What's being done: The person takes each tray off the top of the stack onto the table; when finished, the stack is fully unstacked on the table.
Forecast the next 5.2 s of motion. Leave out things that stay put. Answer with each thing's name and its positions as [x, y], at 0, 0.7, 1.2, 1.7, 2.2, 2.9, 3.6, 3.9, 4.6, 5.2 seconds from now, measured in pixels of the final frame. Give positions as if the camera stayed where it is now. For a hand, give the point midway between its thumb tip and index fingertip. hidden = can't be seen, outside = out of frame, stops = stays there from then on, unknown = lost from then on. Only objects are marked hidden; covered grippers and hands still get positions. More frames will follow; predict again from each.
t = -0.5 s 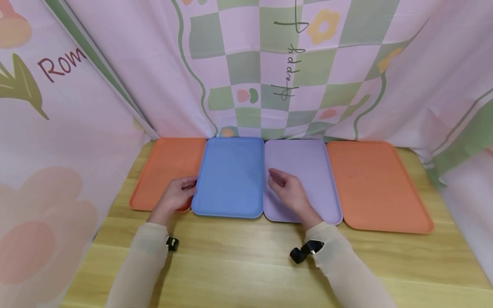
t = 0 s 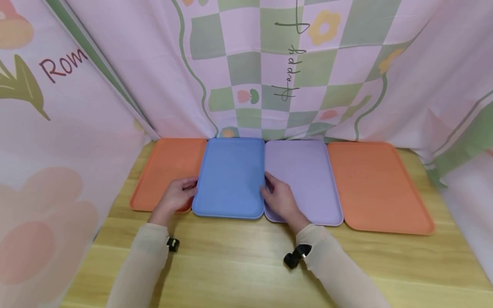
blue plastic tray: [231, 177] [231, 177] [235, 176] [242, 181] [252, 186] [265, 197] [272, 225] [270, 237] [272, 256] [270, 262]
right hand: [274, 179] [274, 180] [278, 177] [288, 175] [297, 172] [309, 176] [309, 190] [305, 198] [296, 213] [291, 219]

